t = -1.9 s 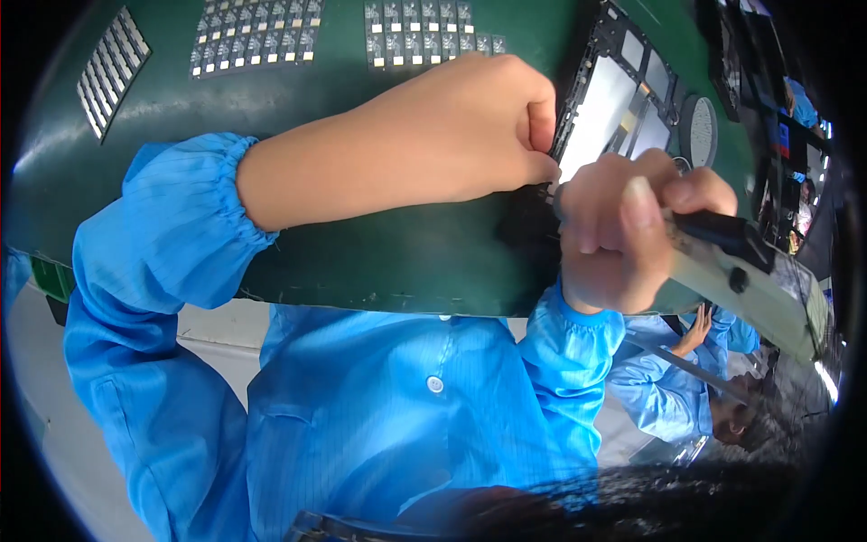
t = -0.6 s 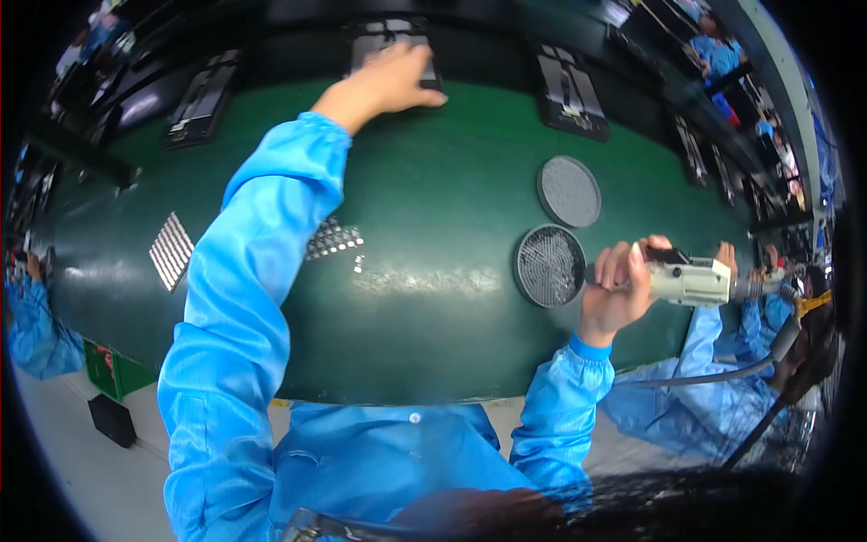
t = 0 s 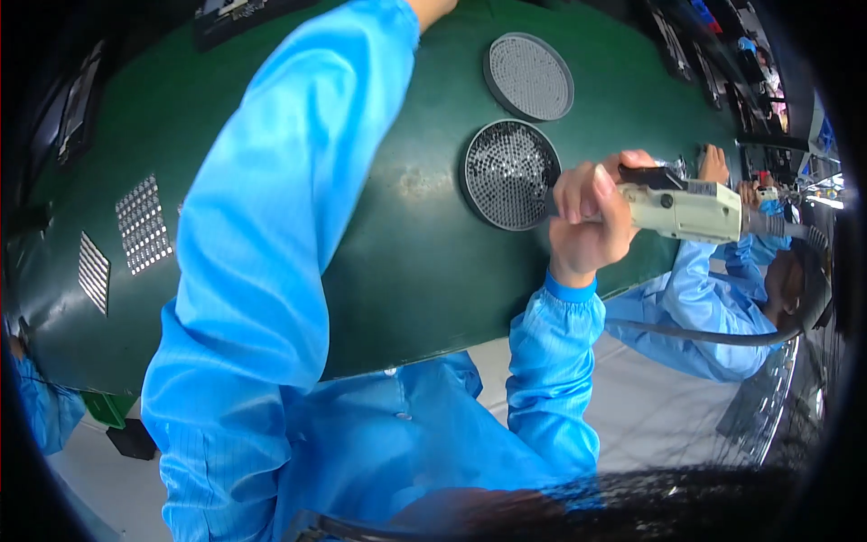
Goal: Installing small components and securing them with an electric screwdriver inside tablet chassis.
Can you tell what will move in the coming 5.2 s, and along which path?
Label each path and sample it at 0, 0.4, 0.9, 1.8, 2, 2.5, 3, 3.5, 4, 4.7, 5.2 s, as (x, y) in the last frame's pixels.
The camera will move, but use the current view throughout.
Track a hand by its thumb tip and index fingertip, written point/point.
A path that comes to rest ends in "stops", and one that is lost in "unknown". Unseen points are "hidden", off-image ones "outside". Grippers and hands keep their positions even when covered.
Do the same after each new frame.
pale green electric screwdriver: (673, 211) (663, 207) (660, 204) (700, 226) (573, 133) (440, 167) (353, 164) (363, 155) (361, 161) (342, 172) (344, 174)
tablet chassis: (480, 10) (455, 57) (364, 159) (354, 160) (354, 160) (354, 160) (346, 153) stops
small circuit board component: (262, 218) (262, 218) (263, 216) (265, 213) (300, 210) (313, 212) (322, 214) stops
left hand: outside (352, 5)/outside (291, 259)/(280, 194) (257, 226)/(249, 205) (276, 222)/(268, 209) (294, 225)/(286, 212) (305, 226)/(292, 205) (299, 222)/(291, 209) (303, 223)/(295, 213) (306, 229)/(306, 210) (303, 234)/(305, 212)
right hand: (604, 173)/(627, 148) (590, 177)/(612, 150) (584, 171)/(603, 149) (593, 165)/(612, 72) (382, 118)/(390, 22) (336, 139)/(315, 57) (275, 156)/(258, 99) (289, 146)/(278, 86) (288, 146)/(277, 82) (291, 156)/(273, 89) (291, 161)/(278, 88)

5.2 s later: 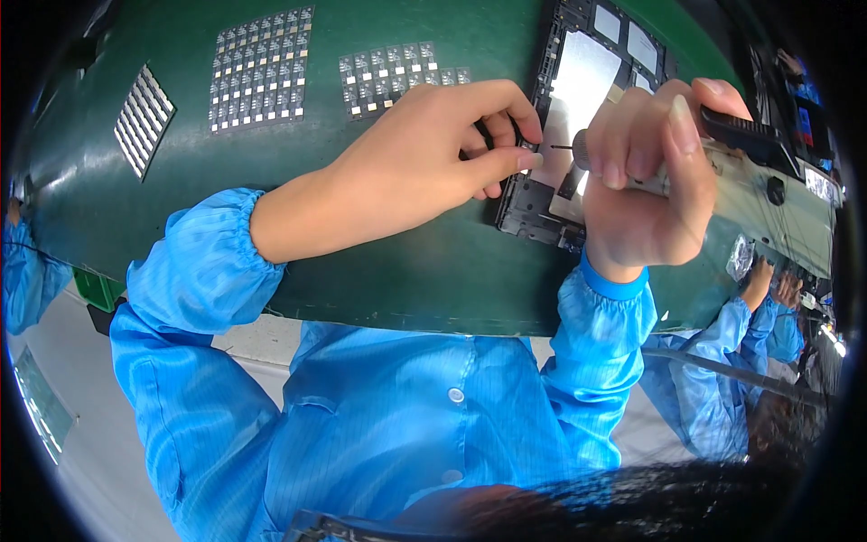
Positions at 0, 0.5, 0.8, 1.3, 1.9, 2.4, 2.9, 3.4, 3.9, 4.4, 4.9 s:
pale green electric screwdriver: (756, 201) (755, 194) (758, 195) (758, 194) (759, 196) (760, 200) (758, 198) (760, 204) (760, 204) (760, 204) (735, 176)
left hand: (526, 164)/(524, 141) (522, 162)/(522, 142) (526, 164)/(526, 141) (519, 164)/(507, 143) (519, 168)/(524, 153) (515, 166)/(522, 149) (512, 170)/(512, 149) (516, 159)/(525, 139) (518, 167)/(525, 144) (525, 162)/(521, 136) (530, 165)/(517, 129)
right hand: (688, 133)/(698, 68) (681, 118)/(696, 63) (682, 120)/(692, 64) (686, 121)/(695, 68) (681, 112)/(689, 53) (683, 119)/(690, 58) (687, 124)/(695, 64) (688, 135)/(698, 68) unknown

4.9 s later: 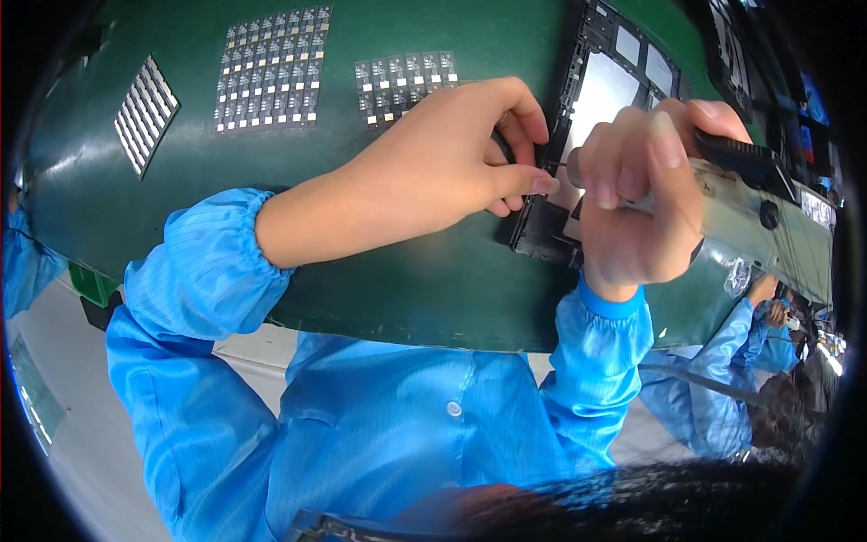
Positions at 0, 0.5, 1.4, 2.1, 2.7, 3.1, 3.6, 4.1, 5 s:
pale green electric screwdriver: (748, 217) (740, 203) (708, 139) (772, 314) (766, 293) (801, 351) (757, 289) (744, 258) (763, 271)
tablet chassis: (606, 125) (604, 118) (646, 186) (634, 161) (636, 165) (652, 169) (603, 133) (600, 129) (650, 154)
small circuit board component: (542, 171) (542, 170) hidden (521, 173) (524, 175) hidden hidden hidden hidden
left hand: (546, 186)/(533, 148) (541, 186)/(529, 145) (514, 170)/(516, 119) (520, 172)/(517, 127) (521, 177)/(520, 133) (556, 181)/(541, 150) (541, 176)/(530, 148) (541, 173)/(529, 150) (516, 273)/(579, 187)
right hand: (663, 131)/(687, 82) (640, 115)/(669, 76) (593, 114)/(621, 87) (747, 260)/(762, 239) (733, 240)/(745, 222) (784, 299)/(804, 262) (683, 202)/(719, 122) (648, 174)/(674, 134) (714, 220)/(729, 180)

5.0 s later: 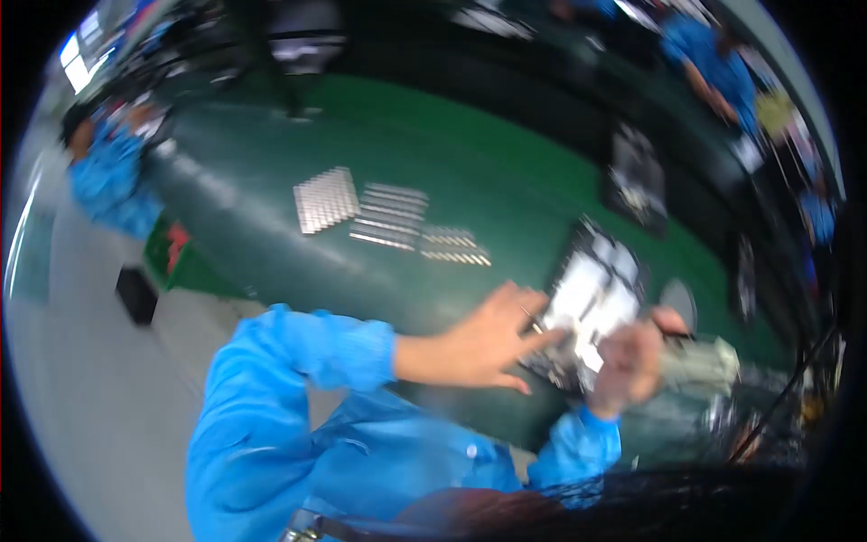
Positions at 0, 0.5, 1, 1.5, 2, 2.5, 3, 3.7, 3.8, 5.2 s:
pale green electric screwdriver: (691, 363) (707, 372) (722, 379) (715, 409) (715, 406) (712, 405) (712, 399) (708, 373) (708, 371) (671, 331)
tablet chassis: (591, 301) (587, 322) (498, 115) (556, 157) (556, 157) (556, 157) hidden hidden hidden hidden
tablet chassis: (637, 176) (637, 176) (637, 176) (644, 218) (656, 305) (614, 326) (589, 312) stops
partly used panel of small circuit boards: (452, 247) (452, 247) (452, 247) (452, 247) (452, 247) (452, 247) (474, 257) hidden hidden (490, 264)
small circuit board component: hidden hidden hidden hidden hidden hidden (499, 264) (520, 298) (520, 300) (548, 323)
left hand: (524, 385)/(564, 329) (530, 305)/(534, 278) (478, 121)/(467, 112) (613, 185)/(606, 165) (582, 286)/(576, 260) (536, 364)/(538, 316) (491, 272)/(504, 250) (518, 307)/(521, 301) (518, 307)/(521, 302) (552, 318)/(549, 311)
right hand: (645, 338)/(661, 317) (720, 368)/(722, 349) (703, 361)/(707, 343) (692, 381)/(705, 368) (685, 379)/(696, 363) (682, 379)/(692, 364) (690, 381)/(696, 360) (681, 352)/(688, 323) (682, 348)/(687, 319) (643, 308)/(642, 278)

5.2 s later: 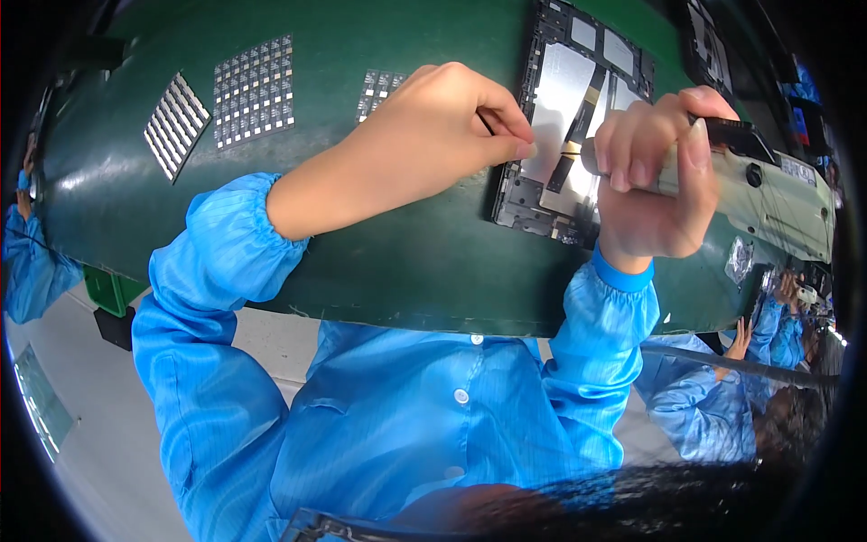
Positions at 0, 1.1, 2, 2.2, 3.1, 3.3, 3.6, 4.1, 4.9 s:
pale green electric screwdriver: (752, 192) (704, 153) (659, 108) (783, 265) (758, 257) (757, 252) (778, 259) (709, 201) (701, 180)
tablet chassis: (578, 125) (573, 114) (593, 162) (584, 135) (577, 140) (579, 137) (584, 131) (575, 113) (576, 101)
small circuit board component: (519, 153) (522, 161) (508, 163) (504, 164) (499, 167) hidden hidden hidden hidden
left hand: (522, 145)/(516, 134) (518, 173)/(503, 127) (502, 159)/(506, 105) (505, 164)/(495, 122) (492, 163)/(488, 118) (496, 165)/(491, 117) (524, 160)/(511, 125) (523, 157)/(510, 122) (517, 150)/(511, 119)
right hand: (700, 135)/(683, 78) (621, 102)/(603, 56) (542, 85)/(565, 61) (729, 197)/(745, 166) (718, 212)/(730, 195) (712, 203)/(722, 191) (737, 211)/(762, 173) (632, 158)/(658, 92) (560, 120)/(595, 104)

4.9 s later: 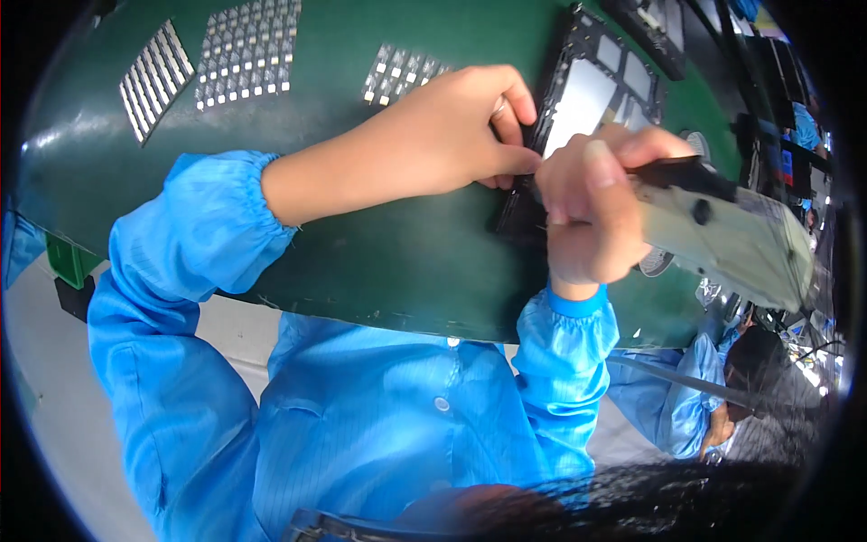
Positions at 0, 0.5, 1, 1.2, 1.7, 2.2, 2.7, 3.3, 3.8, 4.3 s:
pale green electric screwdriver: (711, 230) (683, 220) (747, 329) (747, 313) (743, 306) (736, 299) (740, 284) (736, 269) (733, 263) (744, 285)
tablet chassis: (589, 122) (601, 132) (630, 143) outside outside outside outside outside outside hidden
tablet chassis: (652, 30) (652, 30) (652, 30) (652, 30) outside outside (589, 93) (579, 147) stops
partly used panel of small circuit boards: (401, 76) (401, 76) (401, 76) (401, 76) (401, 76) (401, 76) (401, 76) (405, 92) (425, 98) (431, 94)
small circuit board component: hidden hidden hidden hidden hidden hidden hidden hidden (437, 96) (487, 96)
left hand: (525, 159)/(522, 127) (498, 242)/(524, 169) (511, 143)/(510, 92) outside (570, 1)/outside outside (528, 135)/(501, 75) (384, 126)/(419, 58) (421, 105)/(436, 76) (469, 95)/(481, 83)
right hand: (595, 148)/(630, 141) (576, 161)/(614, 147) (745, 282)/(755, 269) (742, 271)/(750, 260) (729, 267)/(740, 255) (715, 259)/(726, 246) (719, 242)/(732, 230) (703, 227)/(718, 212) (700, 219)/(714, 209) (723, 244)/(734, 227)

